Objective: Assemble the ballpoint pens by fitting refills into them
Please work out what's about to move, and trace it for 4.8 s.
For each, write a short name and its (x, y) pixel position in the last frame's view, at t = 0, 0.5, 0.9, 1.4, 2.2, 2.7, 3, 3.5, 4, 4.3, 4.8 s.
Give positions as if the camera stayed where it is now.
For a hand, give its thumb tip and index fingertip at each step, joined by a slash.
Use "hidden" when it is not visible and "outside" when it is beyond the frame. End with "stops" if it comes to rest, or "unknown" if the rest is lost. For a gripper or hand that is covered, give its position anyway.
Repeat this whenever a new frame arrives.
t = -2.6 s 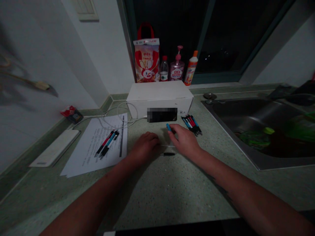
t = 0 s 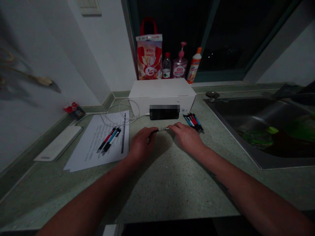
blue ballpoint pen barrel: (170, 128) (169, 130) (167, 136) (168, 135) (165, 137) (166, 136) stops
black grip section of blue pen: (153, 133) (152, 135) (157, 139) (156, 138) (156, 138) (155, 139) (155, 134) stops
left hand: (154, 134)/(158, 131) (153, 134)/(157, 132) (158, 140)/(163, 137) (156, 138)/(160, 136) (157, 140)/(161, 138) (157, 140)/(160, 138) (155, 135)/(157, 136) (154, 133)/(155, 134) (154, 132)/(155, 136) (154, 133)/(156, 134) (153, 132)/(154, 132)
right hand: (177, 132)/(167, 128) (175, 133)/(167, 130) (167, 138)/(162, 135) (165, 137)/(162, 135) (164, 138)/(163, 139) (164, 138)/(162, 140) (165, 136)/(163, 136) stops

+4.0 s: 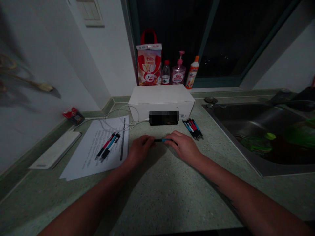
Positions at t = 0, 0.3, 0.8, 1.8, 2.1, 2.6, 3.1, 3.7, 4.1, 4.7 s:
blue ballpoint pen barrel: (164, 140) (164, 140) (166, 140) (170, 141) (170, 141) (169, 141) (172, 134) (197, 125) hidden hidden
black grip section of blue pen: (157, 140) (158, 140) (157, 139) (167, 152) (167, 152) (167, 151) (170, 147) hidden hidden hidden
left hand: (154, 138)/(155, 142) (154, 139)/(156, 141) (152, 139)/(154, 138) (166, 161)/(165, 161) (167, 161)/(166, 161) (166, 160)/(166, 160) (164, 155)/(167, 150) (160, 151)/(163, 145) (139, 137)/(139, 131) (116, 141)/(116, 141)
right hand: (166, 141)/(163, 140) (166, 141)/(163, 140) (166, 142)/(163, 140) (168, 134)/(168, 128) (168, 135)/(167, 127) (166, 138)/(167, 124) (169, 133)/(166, 127) (199, 125)/(198, 122) (188, 129)/(189, 122) (185, 131)/(187, 123)

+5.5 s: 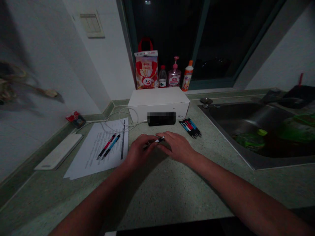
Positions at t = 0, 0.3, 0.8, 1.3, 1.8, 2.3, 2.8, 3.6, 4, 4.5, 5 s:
white ballpoint pen barrel: (158, 140) (160, 140) (161, 139) (162, 141) (163, 140) (163, 142) (165, 141) (166, 138) (171, 130) (174, 128) (161, 139)
black grip section of white pen: (149, 146) (151, 144) (150, 142) (151, 143) (152, 142) (153, 143) (153, 143) (152, 142) (148, 138) (160, 155) (159, 156)
thin white pen refill: hidden hidden hidden hidden hidden hidden hidden (160, 139) (158, 134) (171, 157) (170, 158)
left hand: (154, 143)/(157, 141) (154, 144)/(157, 142) (152, 142)/(156, 141) (154, 143)/(157, 141) (154, 143)/(158, 141) (155, 143)/(159, 142) (155, 144)/(158, 143) (153, 143)/(157, 141) (151, 139)/(152, 137) (162, 157)/(165, 157) (158, 140)/(159, 141)
right hand: (158, 146)/(156, 138) (163, 139)/(163, 139) (165, 138)/(163, 140) (164, 139)/(163, 143) (164, 141)/(162, 139) (163, 141)/(161, 144) (163, 142)/(161, 142) (166, 139)/(164, 139) (171, 131)/(167, 130) (174, 128)/(168, 125) (163, 141)/(160, 140)

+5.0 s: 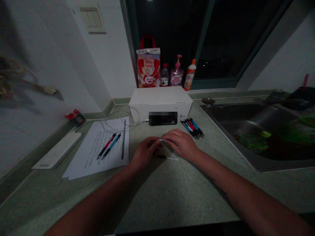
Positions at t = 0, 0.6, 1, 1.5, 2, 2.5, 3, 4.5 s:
thin white pen refill: (172, 159) (172, 159) (172, 159) (172, 159) (172, 159) (172, 159) (170, 154) (164, 150)
left hand: (160, 141)/(161, 142) (159, 141)/(160, 140) (154, 138)/(156, 136) (155, 146)/(158, 146) (155, 145)/(157, 146) (155, 145)/(157, 145) (160, 155)/(160, 154) (150, 144)/(153, 144)
right hand: (165, 141)/(162, 140) (168, 138)/(164, 134) (169, 137)/(166, 136) (170, 138)/(170, 138) (170, 141)/(168, 142) (168, 143)/(167, 141) (167, 141)/(166, 142) (167, 149)/(165, 150)

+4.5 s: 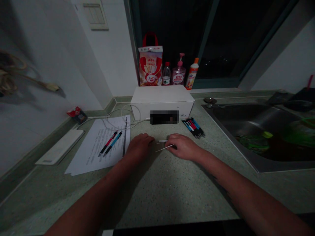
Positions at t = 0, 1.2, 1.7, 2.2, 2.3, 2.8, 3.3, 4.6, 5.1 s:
black grip section of white pen: hidden (156, 145) (161, 139) (163, 139) (162, 140) (165, 141) (165, 141) (164, 158) (165, 150)
left hand: (151, 142)/(154, 142) (158, 147)/(159, 143) (155, 141)/(159, 140) (156, 141)/(160, 143) (157, 141)/(160, 141) (158, 142)/(161, 142) (158, 143)/(161, 142) (144, 143)/(148, 142) (152, 141)/(154, 141)
right hand: (168, 148)/(166, 149) (165, 149)/(162, 144) (168, 139)/(166, 142) (166, 142)/(165, 139) (166, 141)/(165, 143) (165, 144)/(163, 139) (166, 143)/(164, 142) (165, 157)/(164, 155) (166, 152)/(165, 151)

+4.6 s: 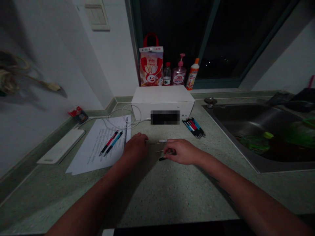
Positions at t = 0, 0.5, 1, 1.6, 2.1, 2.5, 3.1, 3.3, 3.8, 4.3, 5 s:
black grip section of white pen: (164, 158) (165, 150) (166, 142) (164, 139) (164, 139) (164, 139) (163, 141) (166, 142) (170, 154) (170, 159) (170, 159)
thin white pen refill: (160, 151) (160, 151) (160, 151) (160, 151) (160, 151) (160, 151) (160, 151) (160, 151) (162, 151) (164, 151) (164, 145)
left hand: (144, 143)/(148, 142) (152, 141)/(154, 141) (158, 143)/(160, 143) (158, 142)/(159, 142) (158, 141)/(159, 141) (157, 141)/(159, 140) (159, 142)/(160, 142) (158, 142)/(160, 142) (163, 154)/(166, 153) (151, 143)/(154, 142) (152, 142)/(156, 143)
right hand: (165, 157)/(165, 155) (167, 152)/(165, 150) (166, 145)/(166, 143) (166, 142)/(165, 141) (166, 141)/(165, 139) (166, 142)/(165, 138) (166, 140)/(168, 146) (165, 144)/(166, 141) (169, 144)/(169, 145) (171, 150)/(170, 151) (172, 146)/(172, 146)

